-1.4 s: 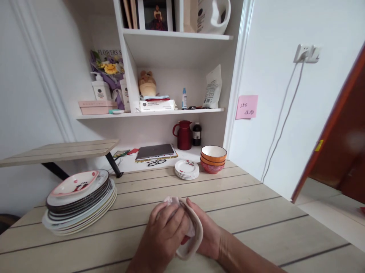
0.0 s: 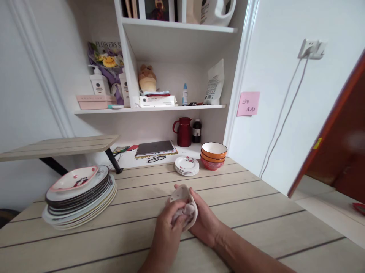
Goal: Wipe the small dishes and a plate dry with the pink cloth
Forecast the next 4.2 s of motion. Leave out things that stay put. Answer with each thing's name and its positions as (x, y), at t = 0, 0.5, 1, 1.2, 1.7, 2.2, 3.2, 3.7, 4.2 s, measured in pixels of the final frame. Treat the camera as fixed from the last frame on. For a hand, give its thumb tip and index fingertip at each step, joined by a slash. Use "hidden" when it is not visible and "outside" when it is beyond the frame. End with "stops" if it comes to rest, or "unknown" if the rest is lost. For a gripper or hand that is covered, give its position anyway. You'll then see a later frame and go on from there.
small white square dish: (183, 207) (189, 201) (187, 201) (186, 201) (185, 204) (185, 207) (185, 200) (183, 200) (180, 203)
pink cloth: (184, 212) (188, 205) (185, 206) (183, 206) (183, 213) (184, 216) (183, 222) (185, 217) (183, 218)
left hand: (185, 213)/(188, 206) (182, 218)/(196, 210) (180, 213)/(184, 216) (176, 217)/(177, 198) (176, 226)/(183, 200) (189, 226)/(186, 200) (186, 218)/(186, 206) (187, 220)/(185, 201) (185, 220)/(184, 201)
right hand: (190, 187)/(176, 187) (198, 183)/(183, 180) (192, 190)/(183, 180) (192, 188)/(183, 180) (189, 193)/(181, 182) (189, 193)/(181, 183) (198, 195)/(181, 185) (193, 193)/(179, 194) (190, 193)/(174, 194)

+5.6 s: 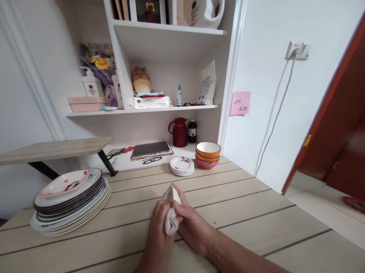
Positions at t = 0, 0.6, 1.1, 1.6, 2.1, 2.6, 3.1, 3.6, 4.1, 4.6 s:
small white square dish: (172, 202) (173, 205) (174, 202) (175, 202) (176, 202) (173, 206) (176, 208) stops
pink cloth: (171, 221) (179, 225) (170, 222) (190, 238) (174, 219) (175, 219) (185, 231) (169, 216) (177, 218) (181, 230)
left hand: (176, 215)/(177, 211) (182, 224)/(181, 208) (177, 218)/(176, 206) (181, 227)/(189, 215) (178, 218)/(180, 209) (180, 220)/(180, 203) (180, 226)/(188, 213) (178, 214)/(177, 205) (185, 226)/(177, 201) (181, 226)/(187, 211)
right hand: (176, 201)/(172, 186) (182, 191)/(170, 198) (180, 191)/(171, 197) unknown

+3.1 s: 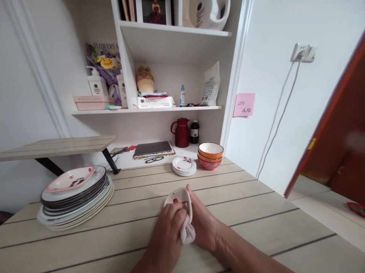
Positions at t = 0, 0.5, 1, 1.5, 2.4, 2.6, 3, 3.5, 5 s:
pink cloth: (187, 230) (171, 214) (180, 217) (184, 229) (184, 224) (187, 225) (178, 217) (195, 235) (177, 218)
left hand: (182, 224)/(190, 212) (180, 213)/(179, 204) (187, 225)/(180, 200) (184, 224)/(189, 210) (185, 227)/(185, 204) (182, 225)/(190, 207) (180, 218)/(182, 204) (185, 229)/(196, 216) (179, 218)/(181, 206)
right hand: (187, 187)/(175, 208) (178, 206)/(177, 182) (183, 197)/(178, 185) (187, 185)/(171, 197) (186, 190)/(172, 209) (188, 188)/(176, 207) (186, 192)/(176, 185) (187, 185)/(169, 197) (187, 185)/(174, 193)

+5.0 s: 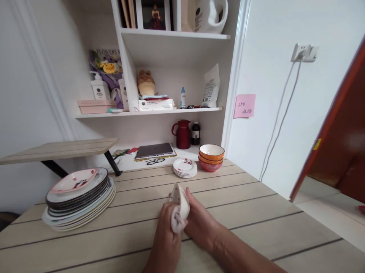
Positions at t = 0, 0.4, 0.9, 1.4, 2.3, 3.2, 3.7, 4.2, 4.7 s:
small white square dish: (180, 202) (173, 206) (179, 205) (174, 206) (177, 203) (174, 204) (177, 207) (176, 205) (177, 202)
pink cloth: (177, 220) (180, 221) (185, 224) (178, 217) (172, 213) (178, 214) (188, 220) (172, 213) (177, 214)
left hand: (179, 220)/(181, 207) (180, 220)/(179, 202) (180, 223)/(186, 210) (182, 222)/(180, 202) (178, 215)/(176, 201) (181, 217)/(179, 203) (179, 223)/(184, 209) (180, 217)/(177, 203) (176, 217)/(180, 204)
right hand: (187, 187)/(174, 194) (183, 195)/(170, 197) (188, 186)/(176, 208) (184, 196)/(172, 194) (179, 206)/(176, 186) (180, 197)/(174, 188) (188, 188)/(171, 209) (179, 199)/(172, 195) (184, 191)/(167, 204)

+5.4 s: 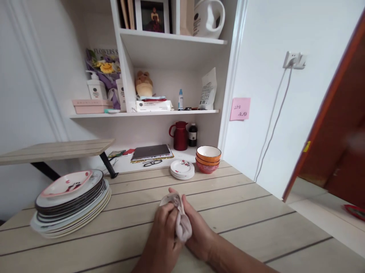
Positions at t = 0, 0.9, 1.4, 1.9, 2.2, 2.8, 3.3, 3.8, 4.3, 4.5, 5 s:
pink cloth: (182, 224) (179, 215) (192, 233) (174, 216) (186, 225) (172, 214) (191, 230) (181, 220) (177, 219) (176, 217) (194, 234)
left hand: (178, 229)/(182, 210) (179, 222)/(178, 204) (179, 230)/(191, 218) (178, 219)/(178, 206) (187, 234)/(185, 211) (175, 216)/(176, 207) (178, 227)/(188, 216) (174, 225)/(180, 209) (176, 221)/(179, 208) (174, 219)/(175, 206) (180, 229)/(192, 219)
right hand: (183, 194)/(170, 191) (181, 198)/(172, 192) (186, 190)/(175, 215) (178, 206)/(174, 189) (186, 194)/(170, 210) (178, 207)/(174, 188) (187, 190)/(173, 212) (180, 198)/(172, 197) (185, 191)/(172, 202) (181, 199)/(172, 194) (185, 188)/(173, 206)

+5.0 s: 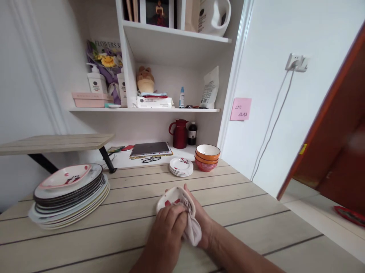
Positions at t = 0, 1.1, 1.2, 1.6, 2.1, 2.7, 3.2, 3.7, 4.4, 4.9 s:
small white square dish: (176, 208) (177, 205) (177, 205) (172, 218) (173, 212) (177, 202) (174, 211) (169, 206) (162, 210) (162, 206)
pink cloth: (192, 228) (175, 218) (170, 213) (168, 213) (172, 210) (175, 200) (176, 223) (159, 212) hidden hidden
left hand: (178, 223)/(190, 214) (175, 223)/(179, 210) (171, 218)/(175, 207) (167, 207)/(162, 196) (169, 214)/(175, 194) (183, 223)/(180, 198) (178, 225)/(182, 220) (174, 207)/(174, 200) (157, 198)/(164, 192) (150, 191)/(149, 194)
right hand: (184, 184)/(172, 201) (187, 185)/(173, 185) (186, 187)/(173, 185) (179, 198)/(166, 191) (182, 193)/(168, 188) (184, 194)/(175, 179) (182, 198)/(172, 183) (179, 189)/(168, 197) (175, 206)/(167, 199) (170, 209)/(162, 200)

